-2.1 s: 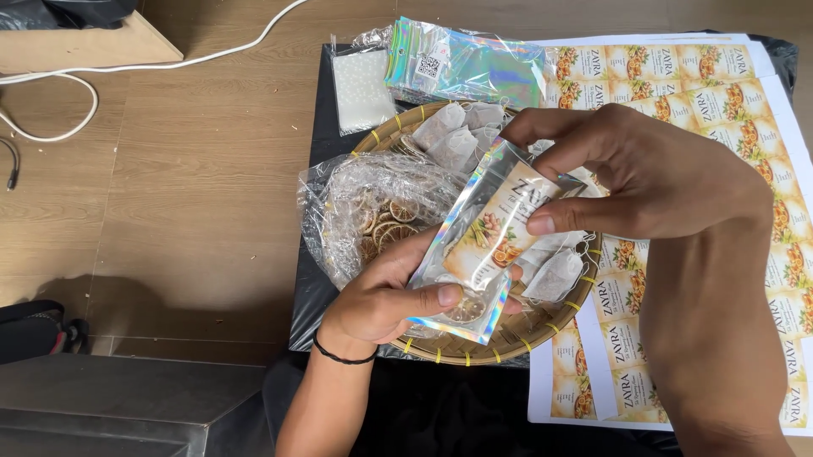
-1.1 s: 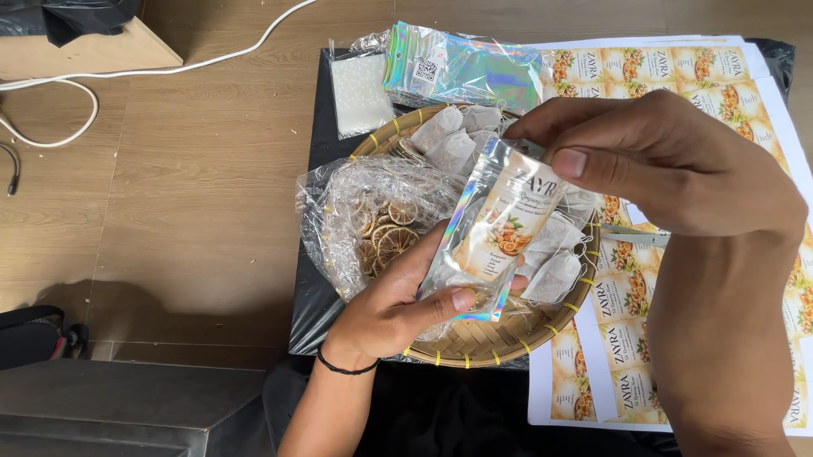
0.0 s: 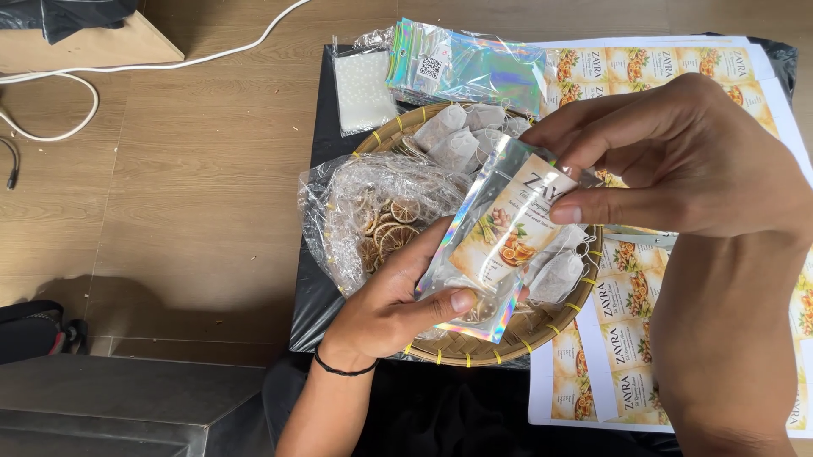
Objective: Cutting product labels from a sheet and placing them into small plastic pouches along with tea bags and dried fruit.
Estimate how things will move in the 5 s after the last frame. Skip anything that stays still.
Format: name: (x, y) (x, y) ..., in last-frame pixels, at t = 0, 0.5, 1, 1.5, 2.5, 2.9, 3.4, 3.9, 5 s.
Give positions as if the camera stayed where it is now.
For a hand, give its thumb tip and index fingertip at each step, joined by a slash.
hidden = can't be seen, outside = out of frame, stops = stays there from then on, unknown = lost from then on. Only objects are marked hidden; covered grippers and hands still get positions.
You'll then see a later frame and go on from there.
holographic zip pouch: (493, 239) (468, 193) (465, 197) (461, 201) (451, 194) stops
ZAYRA paper label: (511, 225) (509, 170) (502, 174) (492, 173) stops
left hand: (472, 295)/(494, 220) (446, 248)/(429, 211) (447, 247)/(432, 233) (443, 247)/(419, 246) (431, 238)/(404, 246) (436, 239)/(412, 237) (435, 236)/(409, 210) (432, 232)/(405, 235) (440, 246)/(400, 240)
right hand: (564, 222)/(553, 189) (565, 173)/(580, 132) (546, 152)/(574, 161) (528, 140)/(549, 159) (513, 177)/(541, 184) (523, 168)/(548, 182) (528, 195)/(533, 185) (506, 204)/(486, 166) (517, 173)/(629, 170)

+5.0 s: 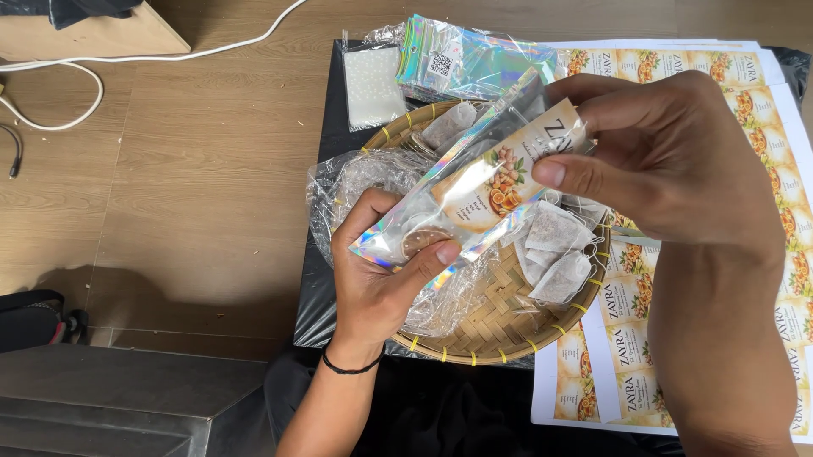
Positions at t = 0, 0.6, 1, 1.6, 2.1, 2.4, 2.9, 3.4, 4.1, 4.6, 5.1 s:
holographic zip pouch: (466, 185) (468, 190) (471, 190) (477, 197) (469, 205) (459, 208) (460, 218) (456, 223) (465, 237) (466, 231) (474, 230)
ZAYRA paper label: (508, 171) (523, 162) (547, 145) (568, 143) (563, 170) (526, 183) (500, 207) (490, 215) (486, 233) (504, 232) (487, 236)
left hand: (454, 241)/(413, 235) (449, 247)/(415, 233) (445, 251)/(412, 230) (448, 241)/(408, 243) (445, 244)/(425, 206) (434, 244)/(425, 204) (439, 247)/(430, 208) (434, 256)/(428, 210) (421, 255)/(433, 209) (432, 249)/(430, 213) (428, 249)/(437, 209)
right hand: (535, 171)/(649, 170) (573, 133)/(571, 135) (611, 106)/(600, 100) (600, 126)/(621, 94) (580, 153)/(593, 125) (553, 184)/(559, 138) (524, 217)/(485, 159) (513, 217)/(506, 184) (513, 236)/(505, 191) (575, 228)/(498, 176) (549, 230)/(505, 179)

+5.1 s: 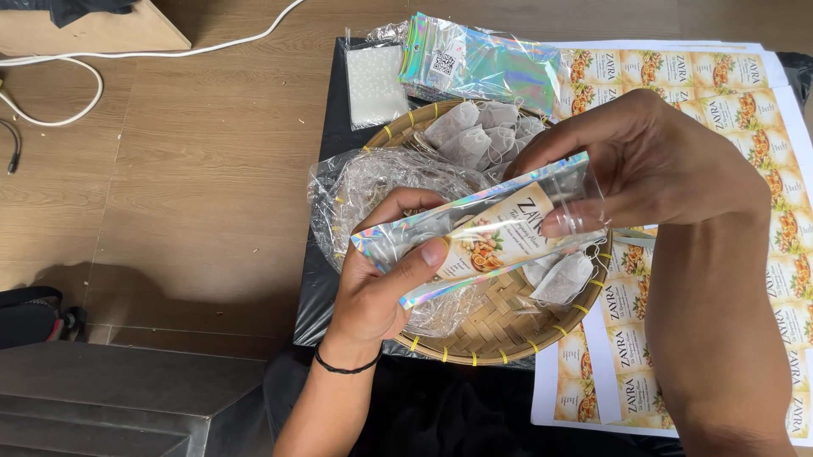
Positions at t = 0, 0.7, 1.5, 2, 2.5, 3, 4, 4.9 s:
holographic zip pouch: (480, 230) (475, 219) (457, 177) (478, 252) (456, 266) (465, 273) stops
ZAYRA paper label: (493, 236) (483, 232) (460, 190) (482, 272) (462, 290) (469, 296) (459, 287) (463, 292)
left hand: (435, 248)/(443, 209) (420, 249)/(422, 208) (417, 232)/(404, 192) (409, 234)/(467, 192) (416, 228)/(452, 261) (436, 230)/(491, 202) (453, 230)/(471, 229) (448, 226)/(481, 228)
right hand: (557, 230)/(512, 179) (611, 200)/(529, 140) (567, 164)/(542, 97) (508, 221)/(489, 178) (476, 251)/(464, 222) (493, 236)/(482, 242) (473, 253)/(471, 223) (474, 228)/(482, 235)

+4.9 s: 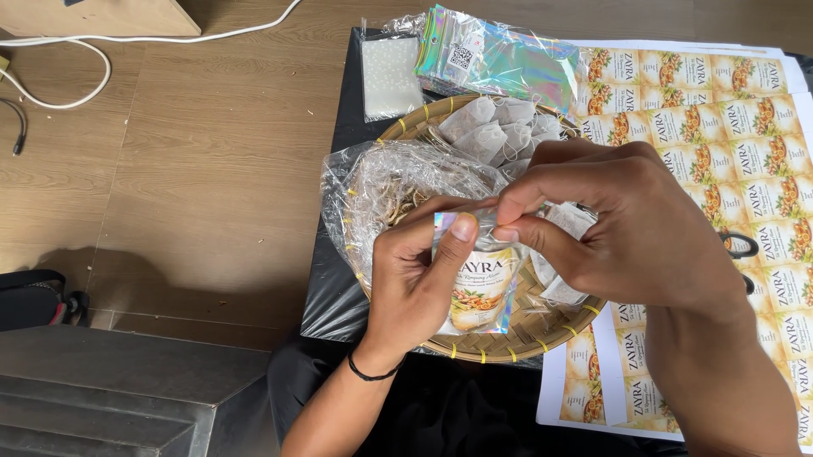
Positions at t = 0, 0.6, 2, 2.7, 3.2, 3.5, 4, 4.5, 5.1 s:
holographic zip pouch: (478, 269) (478, 281) (462, 271) (459, 267) (469, 271) (466, 270) (463, 267) (482, 258) (477, 257)
ZAYRA paper label: (480, 288) (479, 299) (463, 289) (459, 285) (473, 289) (470, 288) (464, 288) (482, 277) (476, 272)
left hand: (468, 220)/(500, 224) (467, 222)/(482, 251) (450, 221)/(466, 215) (447, 233)/(460, 230) (472, 246)/(469, 241) (466, 237)/(467, 243) (456, 242)/(458, 244) (466, 259)/(479, 241) (459, 239)/(480, 228)
right hand: (493, 224)/(502, 231) (499, 260)/(500, 220) (496, 251)/(520, 204) (494, 247)/(495, 238) (500, 239)/(512, 237) (488, 236)/(504, 238) (490, 259)/(492, 230) (522, 260)/(520, 228) (505, 263)/(500, 224)

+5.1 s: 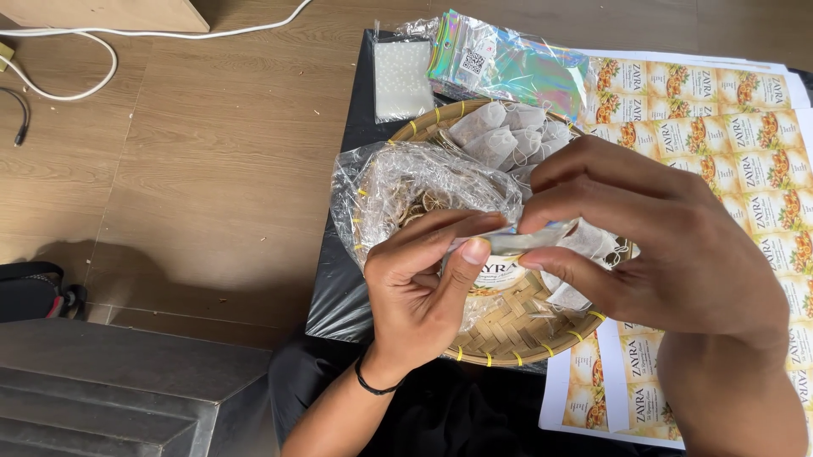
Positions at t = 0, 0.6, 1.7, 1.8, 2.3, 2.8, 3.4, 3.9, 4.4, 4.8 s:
holographic zip pouch: (498, 256) (490, 247) (491, 260) (494, 259) (488, 264) (507, 262) (500, 260) (509, 266) (515, 271) (503, 275)
ZAYRA paper label: (497, 272) (486, 260) (487, 278) (489, 277) (486, 282) (507, 279) (498, 277) (506, 280) (515, 285) (501, 289)
left hand: (481, 239)/(500, 228) (471, 199)/(488, 220) (481, 211)/(484, 242) (483, 213)/(482, 247) (476, 213)/(494, 222) (492, 239)/(493, 227) (486, 230)/(484, 235) (489, 234)/(494, 236) (500, 240)/(492, 246) (488, 241)/(488, 237)
right hand: (526, 264)/(521, 224) (513, 230)/(500, 199) (520, 256)/(515, 244) (521, 254)/(512, 246) (520, 265)/(489, 244) (520, 237)/(547, 257) (520, 254)/(514, 222) (509, 230)/(524, 237) (518, 222)/(537, 239) (514, 244)/(523, 240)

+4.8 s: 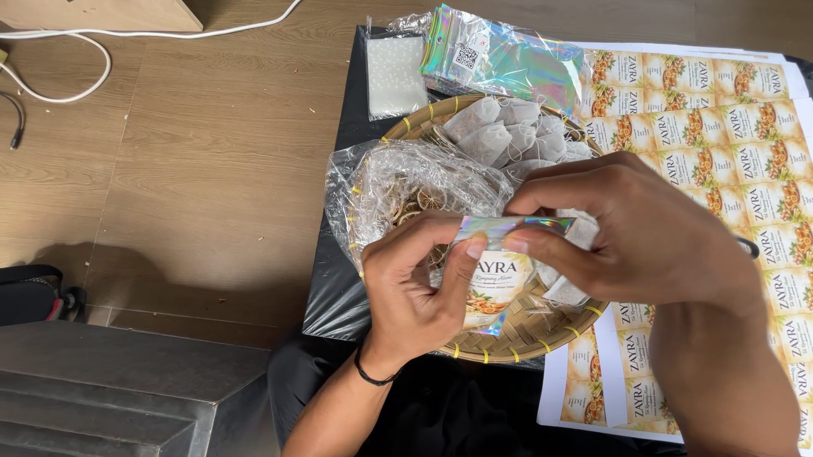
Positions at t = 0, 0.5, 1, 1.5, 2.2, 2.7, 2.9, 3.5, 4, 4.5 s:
holographic zip pouch: (495, 273) (488, 271) (479, 276) (469, 272) (470, 263) (485, 251) (499, 222) (446, 211) (392, 199) (394, 199)
ZAYRA paper label: (493, 287) (486, 286) (485, 290) (471, 291) (472, 284) (490, 269) (498, 236) (447, 233) (398, 221) (398, 215)
left hand: (479, 239)/(479, 235) (469, 236)/(470, 242) (491, 248)/(494, 251) (472, 245)/(471, 245) (475, 243)/(478, 239) (492, 266)/(488, 223) (490, 253)/(482, 215) (406, 225)/(407, 230) (346, 197)/(351, 241) (358, 213)/(356, 247)
right hand: (506, 242)/(515, 237) (514, 234)/(537, 246) (505, 242)/(514, 253) (521, 253)/(529, 251) (520, 256)/(504, 208) (531, 219)/(511, 203) (557, 168)/(542, 167) (467, 264)/(462, 246) (421, 266)/(401, 171) (407, 271)/(402, 199)

